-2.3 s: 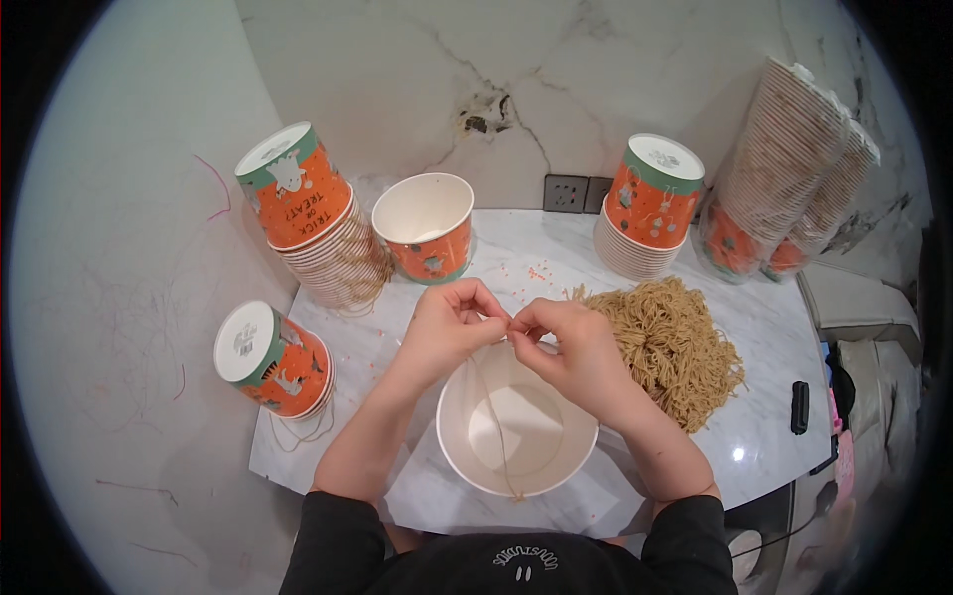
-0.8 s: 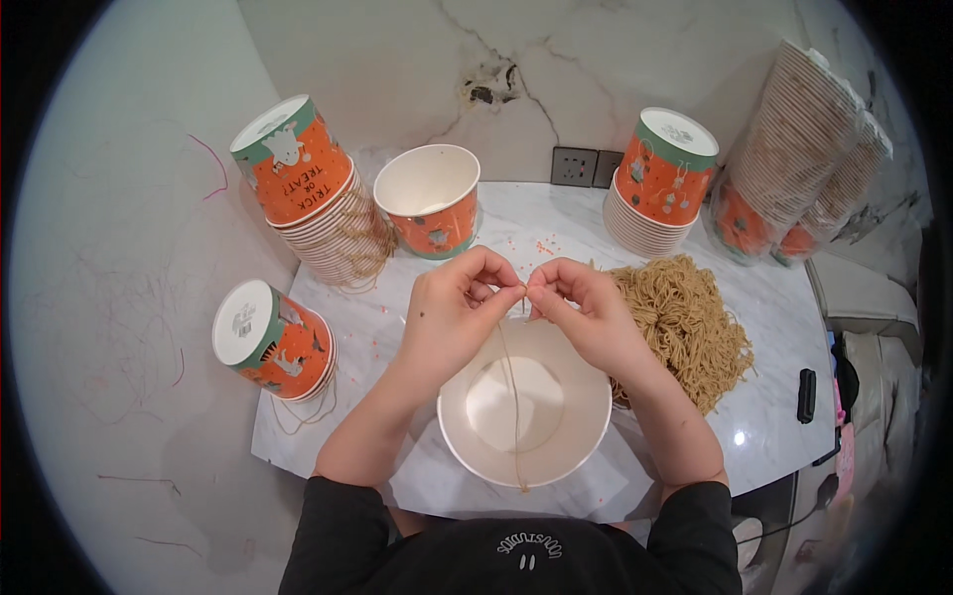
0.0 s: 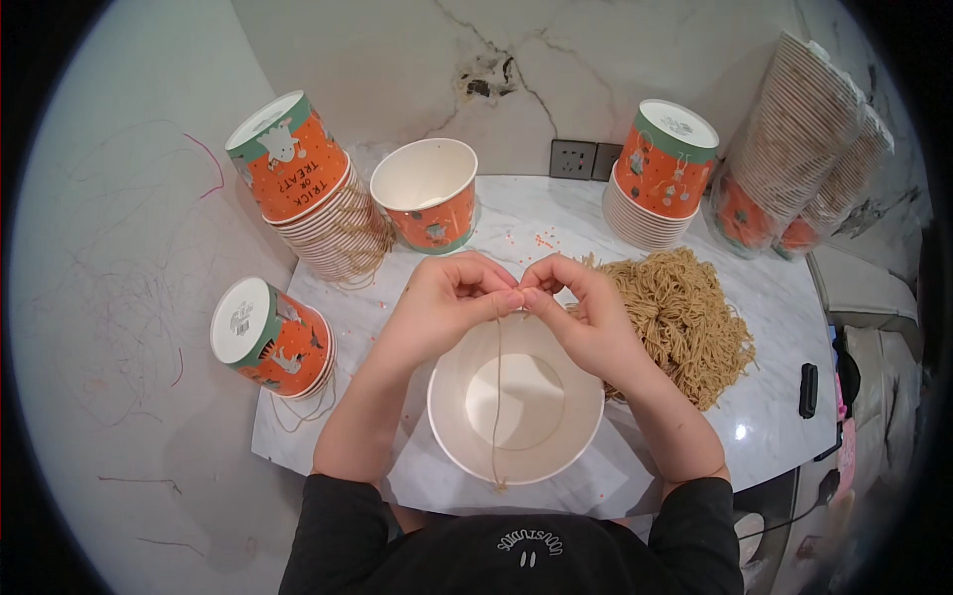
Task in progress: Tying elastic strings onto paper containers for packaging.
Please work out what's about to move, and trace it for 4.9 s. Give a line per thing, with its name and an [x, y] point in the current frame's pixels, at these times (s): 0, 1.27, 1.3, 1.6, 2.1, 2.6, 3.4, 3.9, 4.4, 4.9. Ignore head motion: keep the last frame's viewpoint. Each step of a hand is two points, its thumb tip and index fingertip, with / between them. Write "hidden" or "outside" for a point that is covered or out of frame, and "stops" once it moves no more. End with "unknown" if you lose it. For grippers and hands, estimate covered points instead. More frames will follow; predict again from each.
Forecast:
orange Halloween paper bucket: [515, 394] [511, 398] [511, 398] [510, 397] [508, 399] [507, 399] [495, 392] [348, 227] [237, 296] [254, 284]
tan elastic string: [499, 384] [498, 387] [499, 387] [499, 387] [494, 389] [490, 385] [409, 376] [256, 366] hidden hidden
left hand: [519, 301]/[513, 300] [509, 291]/[512, 294] [509, 290]/[511, 294] [512, 293]/[515, 295] [507, 287]/[507, 292] [493, 282]/[491, 279] [400, 395]/[320, 347] [222, 383]/[212, 366] [253, 401]/[235, 381] [269, 346]/[237, 327]
right hand: [525, 296]/[525, 292] [521, 298]/[518, 300] [521, 298]/[518, 300] [523, 299]/[523, 304] [517, 302]/[516, 302] [522, 309]/[517, 290] [521, 328]/[521, 304] [422, 285]/[424, 193] [300, 296]/[279, 246] [324, 293]/[286, 242]

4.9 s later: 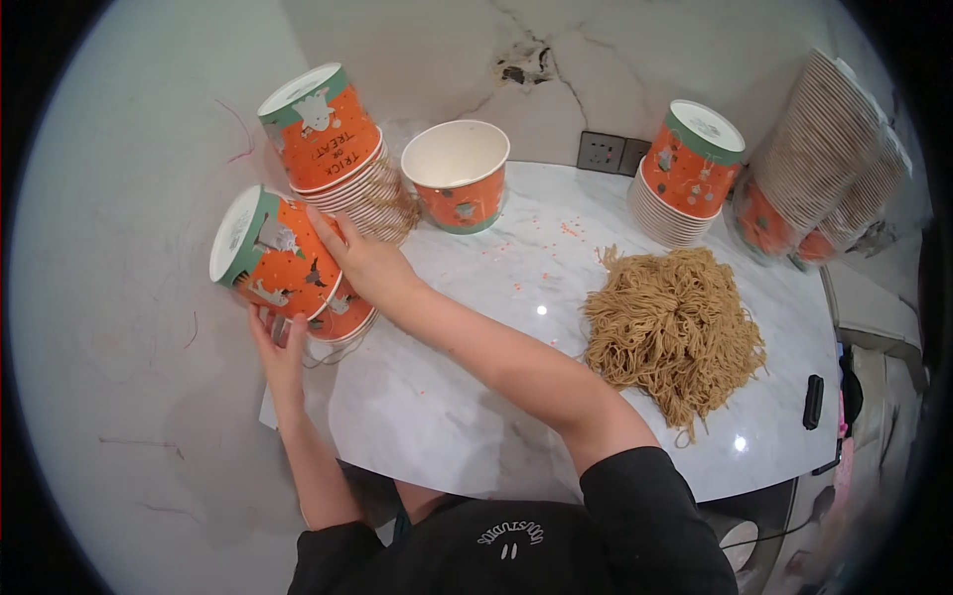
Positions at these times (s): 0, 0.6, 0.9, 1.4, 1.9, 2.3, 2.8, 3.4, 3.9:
orange Halloween paper bucket: [277, 253] [313, 270] stops
orange Halloween paper bucket: [456, 176] [477, 205] [495, 266] [495, 266] [495, 266] [495, 266] [495, 266] [489, 258] [538, 269]
tan elastic string: hidden hidden hidden hidden [602, 289] [586, 340] [616, 293] [646, 240] [560, 258]
left hand: [288, 315]/[255, 295] outside outside [562, 354]/[566, 312] [598, 313]/[597, 256] [559, 350]/[560, 354] [482, 464]/[456, 445] [525, 281]/[534, 238] [529, 257]/[536, 196]
right hand: [348, 265]/[314, 212] [522, 237]/[512, 225] [614, 260]/[602, 230] [647, 265]/[649, 258] [617, 290]/[618, 286] [596, 351]/[600, 347] [513, 445]/[488, 408] [655, 253]/[657, 243] [579, 264]/[580, 254]

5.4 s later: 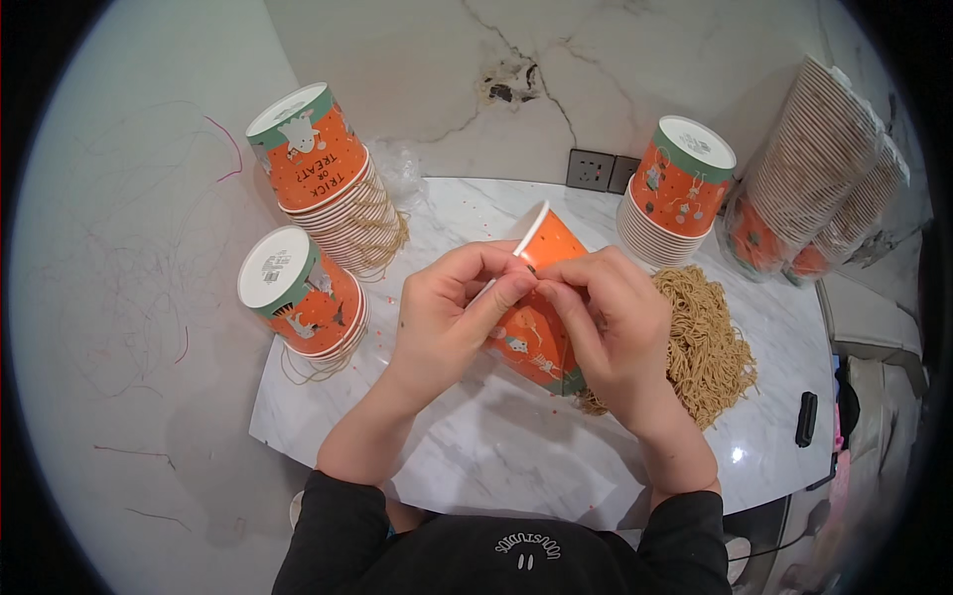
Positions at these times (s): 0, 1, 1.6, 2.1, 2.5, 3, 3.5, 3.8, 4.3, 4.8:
orange Halloween paper bucket: [533, 305] [536, 311] [528, 289] [522, 291] [511, 313] [511, 334] [509, 396] [510, 436] [538, 407] [532, 388]
tan elastic string: [536, 277] [561, 269] [546, 281] [542, 286] [535, 287] [538, 288] [531, 314] [540, 356] [526, 322] [534, 302]
left hand: [517, 278]/[525, 270] [503, 312]/[529, 242] [503, 281]/[528, 236] [513, 290]/[536, 244] [515, 291]/[539, 271] [488, 286]/[488, 283] [516, 305]/[513, 286] [536, 353]/[545, 331] [521, 320]/[521, 311] [527, 301]/[530, 287]
right hand: [549, 295]/[554, 283] [576, 274]/[581, 264] [560, 286]/[565, 273] [556, 298]/[559, 280] [546, 303]/[551, 282] [572, 291]/[564, 280] [541, 325]/[537, 315] [537, 332]/[530, 324] [546, 309]/[542, 302] [541, 278]/[537, 277]

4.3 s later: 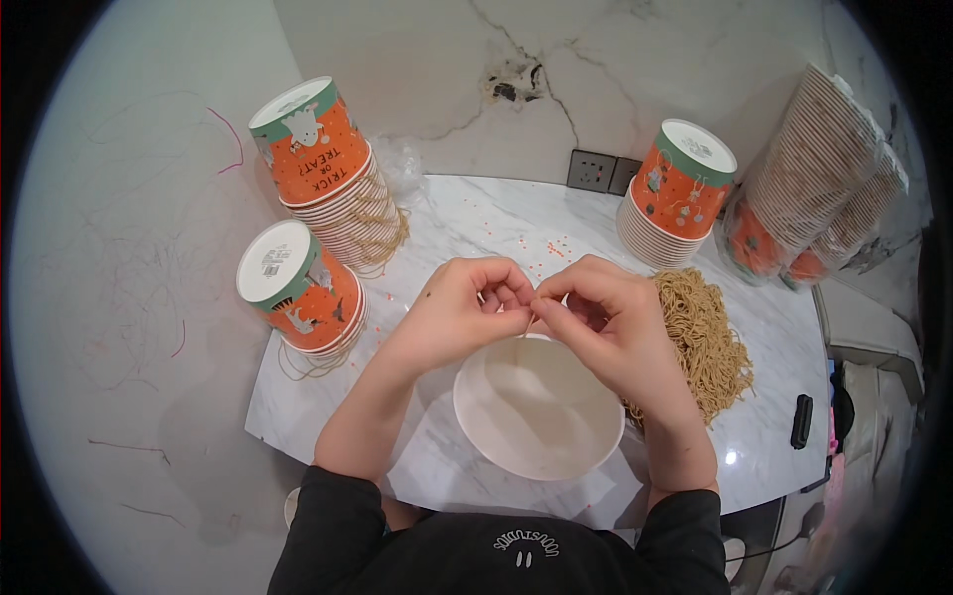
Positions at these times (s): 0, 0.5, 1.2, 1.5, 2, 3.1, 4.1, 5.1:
orange Halloween paper bucket: [539, 405] [533, 386] [508, 415] [512, 393] [517, 396] [525, 407] [531, 382] [532, 385]
tan elastic string: [529, 320] [537, 300] [504, 301] [513, 289] [517, 294] [527, 303] [537, 289] [531, 297]
left hand: [523, 318]/[523, 309] [530, 299]/[534, 285] [504, 296]/[491, 290] [510, 286]/[497, 281] [512, 296]/[500, 287] [525, 300]/[518, 295] [528, 280]/[524, 277] [527, 293]/[525, 292]
right hand: [549, 307]/[545, 300] [544, 277]/[540, 276] [519, 307]/[511, 299] [531, 283]/[523, 271] [529, 292]/[525, 287] [539, 286]/[539, 279] [547, 281]/[551, 260] [542, 284]/[548, 263]

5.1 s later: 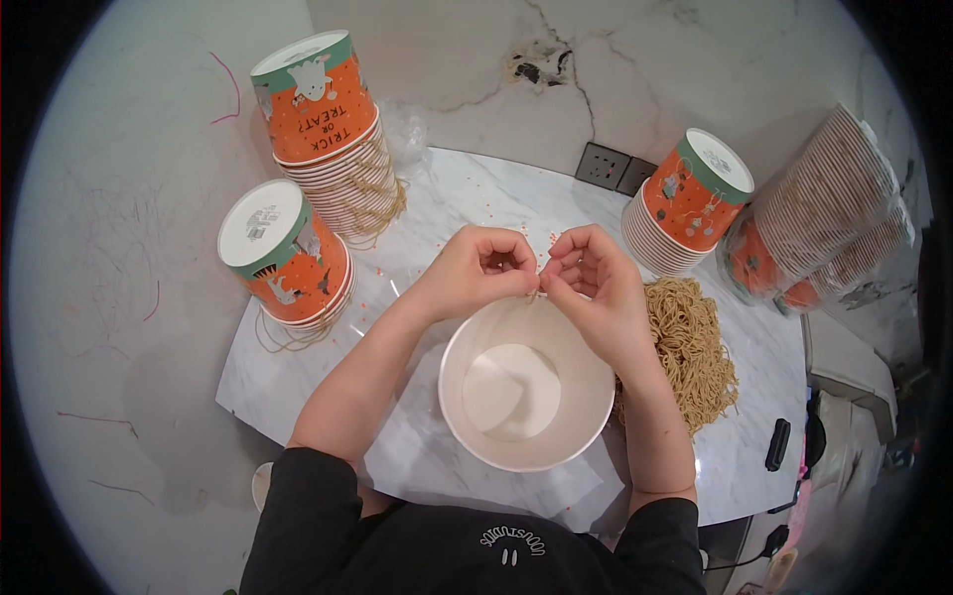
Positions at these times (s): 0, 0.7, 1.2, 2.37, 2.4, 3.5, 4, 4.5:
orange Halloween paper bucket: [526, 382] [523, 383] [518, 384] [492, 391] [493, 391] [488, 394] [480, 401] [480, 401]
tan elastic string: [535, 290] [534, 286] [535, 288] [520, 282] [521, 282] [524, 265] [544, 273] [545, 262]
left hand: [530, 285]/[528, 284] [531, 272]/[530, 272] [526, 264]/[530, 269] [502, 273]/[502, 270] [501, 272]/[501, 269] [528, 245]/[514, 236] [536, 266]/[520, 252] [483, 270]/[481, 262]
right hand: [548, 279]/[557, 257] [552, 278]/[563, 248] [544, 281]/[555, 275] [541, 306]/[548, 303] [542, 307]/[549, 304] [526, 300]/[527, 288] [613, 235]/[526, 237] [709, 211]/[699, 206]

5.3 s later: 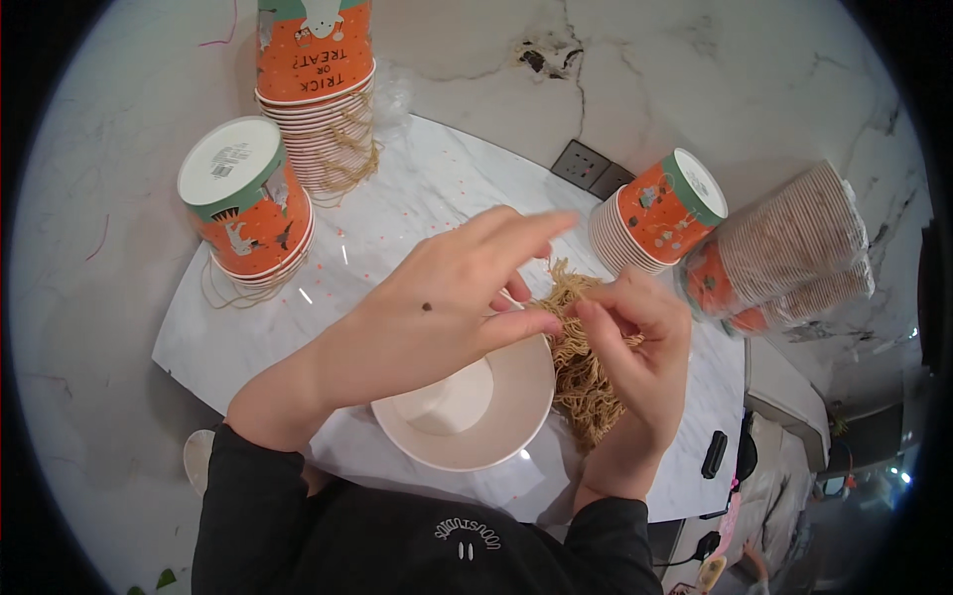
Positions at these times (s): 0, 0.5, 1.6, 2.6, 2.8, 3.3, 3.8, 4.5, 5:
orange Halloween paper bucket: [463, 390] [463, 390] [478, 328] [468, 328] [468, 333] [495, 352] [499, 394] [485, 382] [474, 380]
tan elastic string: [551, 306] [553, 319] [521, 307] [526, 300] [527, 304] [550, 293] [430, 405] [415, 393] [476, 369]
left hand: [552, 327]/[573, 237] [518, 363]/[509, 341] [488, 305]/[514, 284] [516, 295]/[531, 291] [516, 303]/[520, 307] [527, 304]/[523, 293] [512, 294]/[518, 275] [486, 284]/[482, 275] [507, 238]/[511, 218]
right hand: [589, 305]/[586, 303] [573, 335]/[571, 311] [542, 320]/[548, 310] [537, 311]/[542, 297] [541, 313]/[545, 299] [570, 313]/[573, 286] [541, 315]/[542, 301] [511, 304]/[511, 289] [499, 308]/[502, 292]

